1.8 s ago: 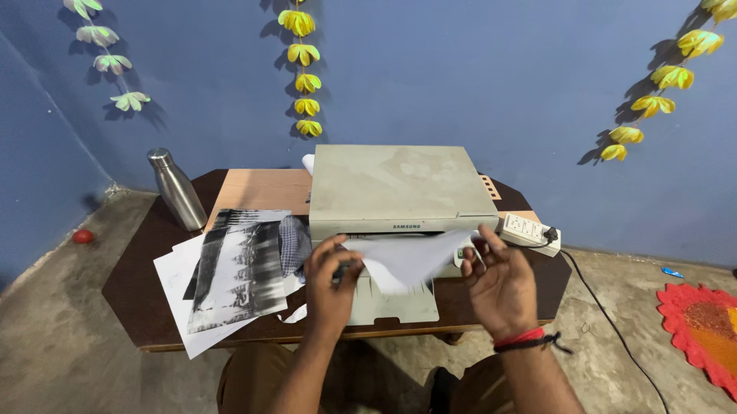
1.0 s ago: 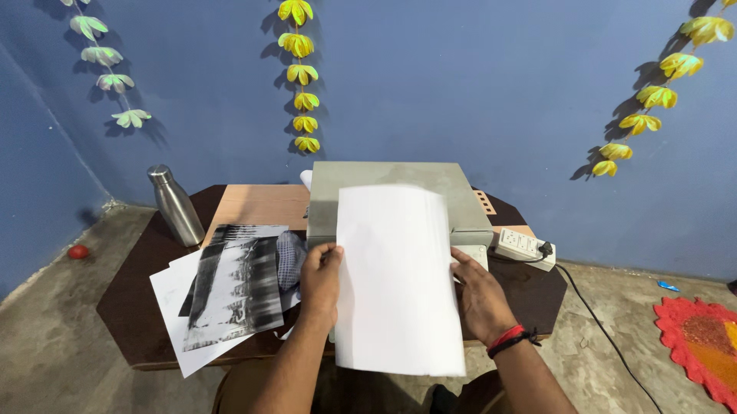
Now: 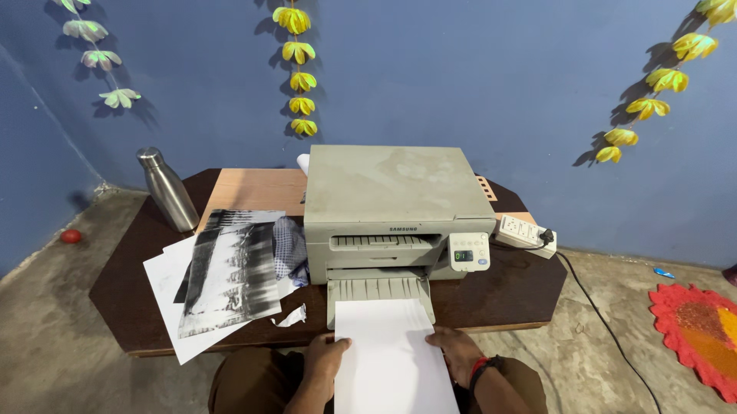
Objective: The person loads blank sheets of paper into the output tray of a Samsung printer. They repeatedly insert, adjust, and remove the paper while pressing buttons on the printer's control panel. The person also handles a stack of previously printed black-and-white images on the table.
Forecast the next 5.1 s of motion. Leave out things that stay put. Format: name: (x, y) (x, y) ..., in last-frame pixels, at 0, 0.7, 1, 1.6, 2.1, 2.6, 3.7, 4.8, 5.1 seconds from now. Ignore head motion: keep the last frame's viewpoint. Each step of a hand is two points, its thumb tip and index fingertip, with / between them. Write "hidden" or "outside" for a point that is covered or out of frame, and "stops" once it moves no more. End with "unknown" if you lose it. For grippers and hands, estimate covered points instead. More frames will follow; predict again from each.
blank white paper sheet: (389, 362) (388, 344) (391, 336) (387, 320) (384, 308) (382, 303) (383, 303) (381, 300) (382, 296)
left hand: (349, 341)/(342, 339) (349, 326)/(345, 321) (347, 313)/(341, 308) (346, 332)/(340, 326) (334, 332)/(338, 338) (340, 335)/(340, 334) (369, 361)/(353, 329) (370, 361)/(357, 323) (393, 329)/(384, 298)
right hand: (429, 338)/(422, 334) (430, 333)/(431, 327) (433, 336)/(432, 325) (435, 320)/(428, 319) (430, 326)/(428, 318) (431, 335)/(436, 327) (433, 334)/(439, 325) (412, 344)/(418, 314) (457, 302)/(473, 283)

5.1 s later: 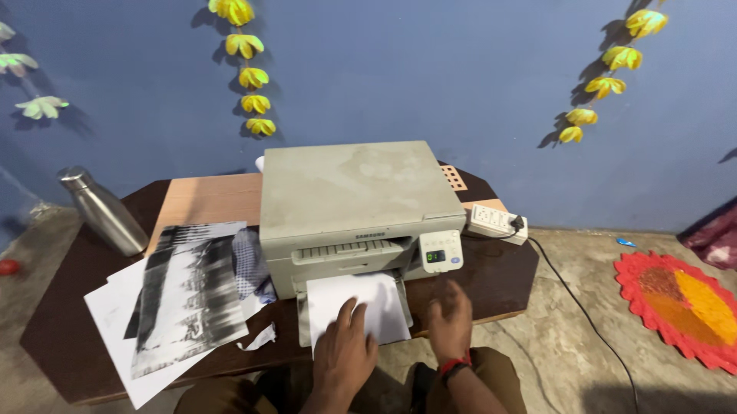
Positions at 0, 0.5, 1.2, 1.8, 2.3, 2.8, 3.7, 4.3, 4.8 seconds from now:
blank white paper sheet: (356, 306) (374, 311) (374, 311) (374, 311) (374, 311) (356, 309) stops
left hand: (370, 339)/(358, 306) (385, 248)/(368, 202) (393, 257)/(369, 201) (391, 263)/(369, 202) (377, 262)/(373, 229) (357, 382)/(345, 335) (348, 376)/(328, 331) (344, 373)/(320, 331) (339, 328)/(312, 307)
right hand: (434, 301)/(450, 281) (466, 265)/(468, 255) (459, 258)/(463, 253) (458, 274)/(462, 267) (415, 323)/(415, 304) (392, 361)/(386, 331) (401, 359)/(398, 323) (408, 354)/(403, 319) (408, 328)/(416, 298)

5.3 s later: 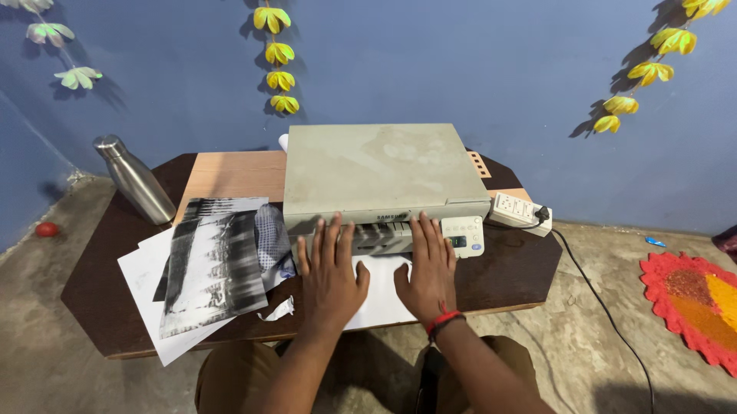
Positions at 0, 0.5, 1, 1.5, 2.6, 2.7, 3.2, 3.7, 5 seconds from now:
left hand: (359, 265)/(346, 223) (345, 335)/(344, 299) (334, 347)/(340, 310) (347, 349)/(339, 305) (358, 297)/(347, 255) (354, 290)/(345, 249) (346, 252)/(328, 217) (336, 286)/(334, 280) (311, 269)/(317, 271)
right hand: (408, 266)/(417, 220) (427, 333)/(419, 299) (433, 335)/(423, 303) (427, 333)/(422, 294) (441, 293)/(451, 256) (446, 290)/(457, 253) (454, 287)/(466, 254) (437, 290)/(436, 274) (440, 268)/(432, 264)

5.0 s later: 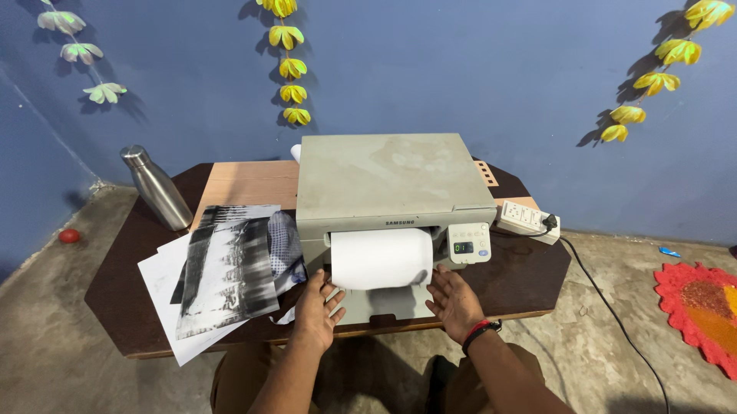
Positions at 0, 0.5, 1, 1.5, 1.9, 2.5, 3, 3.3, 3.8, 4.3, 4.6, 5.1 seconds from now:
blank white paper sheet: (381, 259) (383, 271) (385, 286) (387, 307) (399, 321) (443, 362) (403, 375) (403, 352) (398, 356) (397, 362) (401, 369) (389, 345)
left hand: (321, 273)/(327, 276) (338, 273)/(338, 278) (351, 308)/(345, 301) (353, 309)/(347, 301) (382, 324)/(379, 297) (384, 302)/(362, 287) (357, 296)/(353, 301) (349, 293)/(346, 300) (356, 300)/(360, 302) (362, 322)/(361, 321) (362, 334)/(359, 337) (357, 330)/(356, 330)
right hand: (447, 272)/(440, 268) (441, 273)/(430, 273) (435, 289)/(430, 290) (432, 301)/(429, 298) (431, 293)/(429, 289) (415, 303)/(388, 302) (451, 291)/(418, 292) (464, 297)/(433, 302) (448, 310)/(433, 301) (439, 320)/(433, 317) (439, 328)/(433, 328) (435, 327)/(426, 319)

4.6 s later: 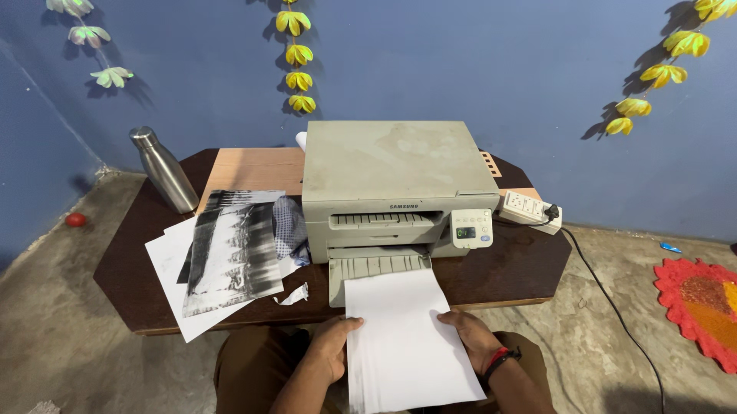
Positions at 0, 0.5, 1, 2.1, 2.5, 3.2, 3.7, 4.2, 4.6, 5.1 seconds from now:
blank white paper sheet: (405, 339) (394, 322) (394, 304) (391, 346) (391, 309) (389, 328) (390, 308) (388, 299) (386, 292) (382, 285)
left hand: (363, 320)/(359, 323) (358, 317)/(356, 318) (355, 321)/(353, 328) (376, 286)/(382, 289) (359, 294)/(369, 278) (348, 329)/(345, 309) (355, 332)/(346, 318) (343, 312)/(335, 301) (352, 332)/(356, 331) (351, 323)/(353, 324)
right hand: (439, 315)/(432, 316) (434, 313)/(426, 307) (435, 312)/(433, 291) (402, 343)/(383, 303) (463, 288)/(448, 275) (431, 336)/(431, 328) (437, 316)/(435, 307) (438, 325)/(432, 315) (435, 303)/(432, 296) (431, 315)/(426, 311)

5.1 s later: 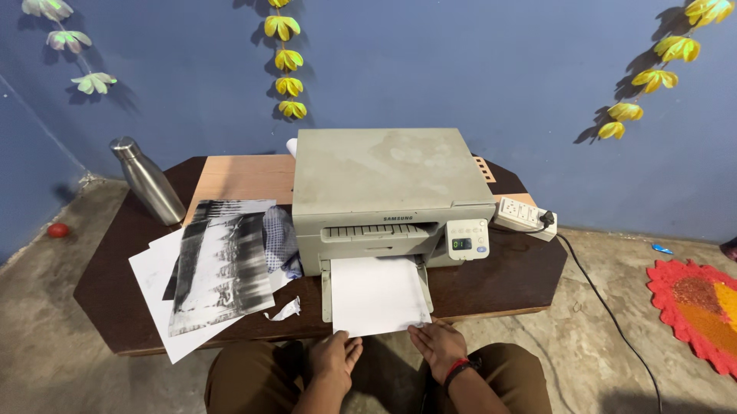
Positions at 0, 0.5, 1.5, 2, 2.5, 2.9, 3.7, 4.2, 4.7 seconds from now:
black-and-white streaked printed sheet: (222, 271) (222, 271) (222, 271) (222, 271) (222, 271) (222, 271) (225, 260) (228, 247) (226, 246)
left hand: (346, 333)/(348, 333) (343, 325)/(348, 328) (341, 321)/(342, 328) (361, 314)/(369, 317) (302, 293)/(305, 288) (220, 296)/(221, 290) (200, 281)/(178, 285) (192, 294)/(163, 290) (194, 283)/(186, 287)
right hand: (428, 324)/(422, 321) (432, 324)/(432, 321) (434, 320)/(430, 315) (421, 318)/(424, 311) (377, 279)/(379, 266) (296, 273)/(302, 262) (269, 269)/(278, 268) (277, 253)/(287, 244) (273, 256)/(272, 250)

